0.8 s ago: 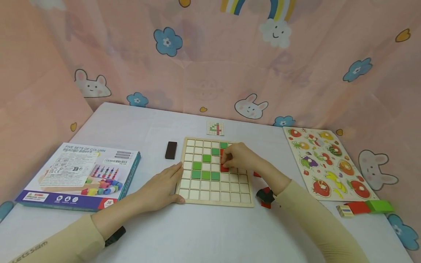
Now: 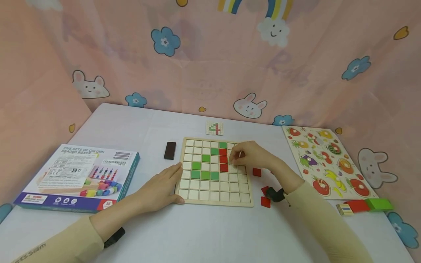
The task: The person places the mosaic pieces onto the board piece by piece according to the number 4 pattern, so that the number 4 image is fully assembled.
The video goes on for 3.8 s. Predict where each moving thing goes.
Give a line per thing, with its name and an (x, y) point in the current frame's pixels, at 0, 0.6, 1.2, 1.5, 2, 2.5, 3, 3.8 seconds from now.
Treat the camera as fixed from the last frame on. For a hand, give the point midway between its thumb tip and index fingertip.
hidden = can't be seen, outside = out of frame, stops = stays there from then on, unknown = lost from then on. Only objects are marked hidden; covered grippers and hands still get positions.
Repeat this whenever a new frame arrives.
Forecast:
red square mosaic tile: (257, 172) (257, 172) (257, 167) (245, 162) (225, 173) stops
right hand: (234, 164) (256, 171) (258, 166) (245, 162) (226, 171) (225, 174) (247, 164) (275, 173)

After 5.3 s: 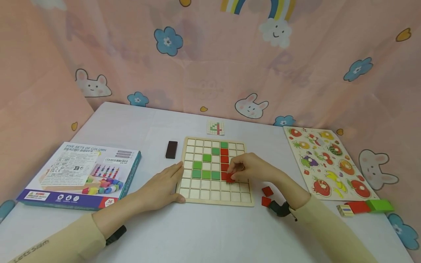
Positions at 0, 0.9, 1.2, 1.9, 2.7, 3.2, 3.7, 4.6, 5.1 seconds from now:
red square mosaic tile: (230, 178) (225, 186) stops
red square mosaic tile: (268, 191) (268, 191) (268, 191) (267, 192) (259, 180) (230, 189) (225, 196) stops
right hand: (232, 177) (230, 182) (246, 179) (268, 192) (260, 181) (232, 187) (227, 195) (267, 202) (267, 204)

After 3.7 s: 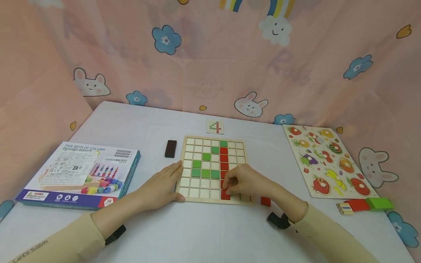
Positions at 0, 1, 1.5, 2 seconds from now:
red square mosaic tile: (266, 201) (266, 201) (266, 199) (254, 181)
right hand: (226, 194) (266, 200) (266, 202) (257, 183)

